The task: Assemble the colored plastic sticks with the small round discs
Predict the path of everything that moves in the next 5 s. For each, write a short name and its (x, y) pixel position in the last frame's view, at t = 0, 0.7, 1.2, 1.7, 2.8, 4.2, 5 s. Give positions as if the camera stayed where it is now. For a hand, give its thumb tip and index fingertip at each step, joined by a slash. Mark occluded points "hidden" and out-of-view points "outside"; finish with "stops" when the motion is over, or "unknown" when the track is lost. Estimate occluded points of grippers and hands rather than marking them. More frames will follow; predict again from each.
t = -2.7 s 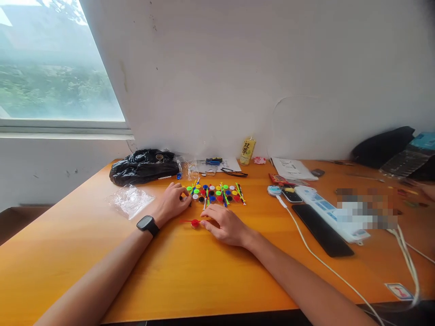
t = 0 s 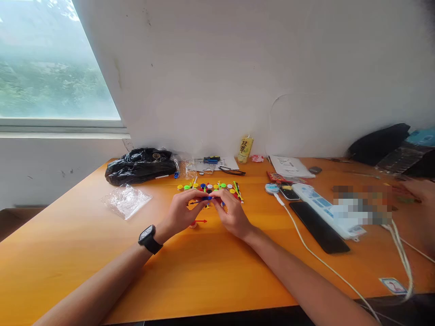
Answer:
red stick-and-disc spinner: (194, 223) (194, 223) (194, 223) (194, 223) (210, 219) (214, 216) (224, 222)
blue plastic stick: (207, 197) (201, 199) (199, 200) (199, 199) (196, 198) (216, 229) (222, 214)
blue round disc: (207, 199) (200, 200) (198, 200) (198, 199) (196, 199) (213, 224) (245, 211)
left hand: (208, 202)/(210, 197) (202, 200)/(203, 198) (201, 207)/(197, 205) (199, 205)/(195, 203) (199, 198)/(197, 198) (213, 227)/(209, 229) (186, 192)/(191, 188)
right hand: (213, 200)/(208, 198) (219, 196)/(216, 179) (222, 194)/(229, 216) (220, 195)/(223, 220) (209, 221)/(207, 223) (209, 213)/(211, 214) (224, 228)/(226, 229)

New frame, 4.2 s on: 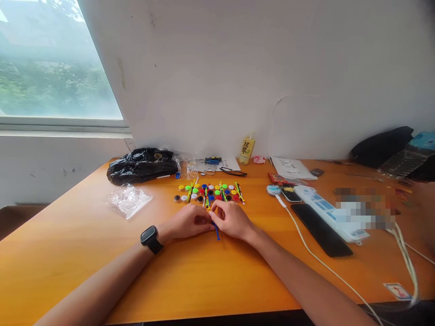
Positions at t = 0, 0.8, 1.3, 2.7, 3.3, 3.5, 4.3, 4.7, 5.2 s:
red stick-and-disc spinner: (215, 217) (226, 224) (262, 204) (269, 214) stops
blue plastic stick: (217, 230) (223, 215) (262, 208) stops
blue round disc: (215, 225) (246, 213) (262, 207) stops
green plastic stick: hidden hidden hidden (211, 197) (209, 212) (210, 208) (210, 206) (211, 206) (208, 215)
green round disc: hidden hidden (186, 192) (198, 197) (200, 201) (207, 203) (209, 206) (210, 206) (212, 210)
left hand: (214, 228)/(210, 230) (187, 192)/(193, 189) (187, 194)/(190, 192) (199, 195)/(198, 200) (206, 200)/(209, 193) (212, 204)/(212, 201) (213, 208)/(216, 204) (212, 207)/(212, 205) (213, 206)/(215, 208)
right hand: (211, 214)/(212, 215) (226, 229)/(228, 230) (258, 207)/(261, 208) (214, 204)/(213, 188) (213, 211)/(213, 211) (212, 209)/(211, 208) (214, 207)/(214, 210) (215, 208)/(213, 210) (219, 206)/(216, 209)

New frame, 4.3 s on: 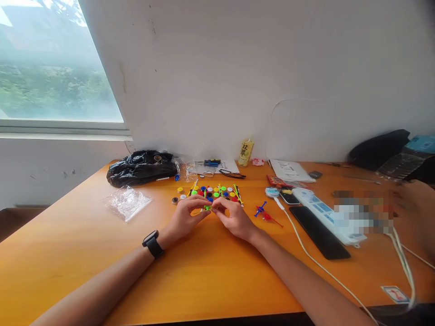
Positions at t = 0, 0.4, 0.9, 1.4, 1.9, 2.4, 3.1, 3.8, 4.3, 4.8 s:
green plastic stick: (209, 208) (210, 208) (207, 217) (209, 212) (209, 207) (212, 212) (243, 194) hidden hidden hidden
left hand: (212, 210)/(215, 206) (211, 210)/(211, 207) (212, 208)/(214, 210) (209, 206)/(208, 206) (208, 204)/(206, 203) (211, 210)/(209, 206) (186, 193)/(191, 191) (188, 197)/(188, 201) (187, 195)/(185, 202) (179, 193)/(182, 190)
right hand: (213, 209)/(213, 212) (214, 210)/(212, 212) (218, 209)/(215, 212) (221, 205)/(216, 192) (220, 199)/(221, 208) (212, 209)/(215, 216) (243, 197)/(247, 204) (247, 202)/(249, 203) (255, 201)/(253, 199) (252, 198)/(253, 199)

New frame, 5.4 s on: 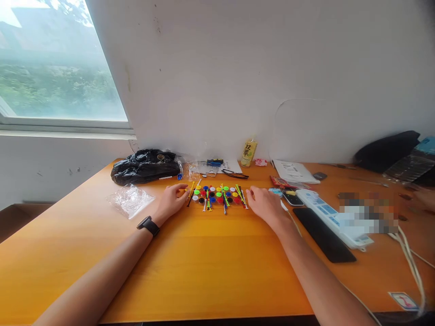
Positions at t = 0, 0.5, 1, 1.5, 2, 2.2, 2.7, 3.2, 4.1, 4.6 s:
yellow plastic stick: (191, 189) (191, 189) (191, 188) (190, 188) (188, 189) (188, 188) (204, 190) (216, 200) (210, 200) (212, 205)
yellow round disc: hidden hidden hidden hidden hidden hidden (200, 195) (210, 203) (208, 200) (211, 206)
left hand: (189, 190)/(189, 190) (188, 190)/(187, 193) (187, 193)/(195, 186) (190, 191)/(192, 192) (187, 194)/(187, 196) (185, 193)/(186, 195) (202, 194)/(202, 196) (214, 204)/(214, 206) (209, 203)/(213, 198) (214, 209)/(219, 204)
right hand: (249, 190)/(252, 197) (245, 191)/(251, 198) (245, 190)/(250, 198) (244, 190)/(250, 199) (243, 191)/(249, 199) (243, 192)/(249, 199) (229, 193)/(228, 186) (212, 207)/(208, 202) (216, 204)/(213, 202) (217, 208)/(212, 204)

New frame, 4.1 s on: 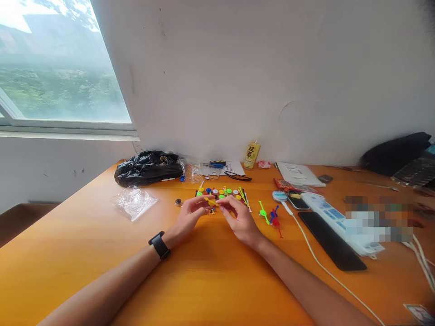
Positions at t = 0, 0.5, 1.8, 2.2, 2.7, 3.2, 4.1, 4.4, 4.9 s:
yellow plastic stick: (213, 203) (215, 208) (214, 207) (215, 210) (219, 208) (255, 189) hidden hidden hidden
yellow round disc: (211, 204) (215, 209) (213, 208) (214, 209) (218, 208) (255, 189) hidden hidden hidden
left hand: (212, 206)/(216, 200) (217, 212)/(222, 207) (215, 208)/(214, 205) (215, 209)/(214, 205) (217, 211)/(217, 203) (192, 199)/(194, 197) (194, 197)/(199, 197) stops
right hand: (219, 207)/(216, 206) (220, 211)/(215, 207) (231, 204)/(226, 218) (221, 210)/(221, 209) (220, 206)/(220, 210) (253, 186)/(254, 183) (261, 190)/(263, 194) stops

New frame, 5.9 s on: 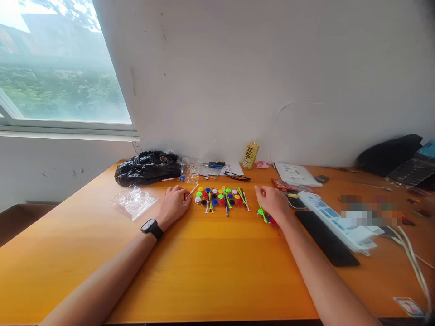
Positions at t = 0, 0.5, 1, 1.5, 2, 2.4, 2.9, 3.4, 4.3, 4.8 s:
white plastic stick: (193, 189) (188, 185) (188, 182) (217, 199) (220, 193) (226, 193) (214, 209) (216, 208) (216, 206) (217, 212)
white round disc: hidden hidden hidden (205, 203) (205, 207) (206, 207) (214, 211) stops
left hand: (190, 195)/(190, 196) (182, 190)/(182, 194) (182, 188)/(183, 190) (211, 201)/(207, 206) (207, 201)/(213, 209) (210, 211)/(211, 208) (217, 217)/(219, 203) (218, 213)/(219, 205) stops
right hand: (256, 187)/(261, 197) (256, 187)/(261, 197) (255, 187)/(260, 198) (230, 199)/(225, 192) (234, 192)/(231, 191) (235, 192)/(234, 191) (223, 205)/(222, 205) (223, 206)/(222, 206) (223, 207)/(217, 207) (226, 203)/(218, 198)

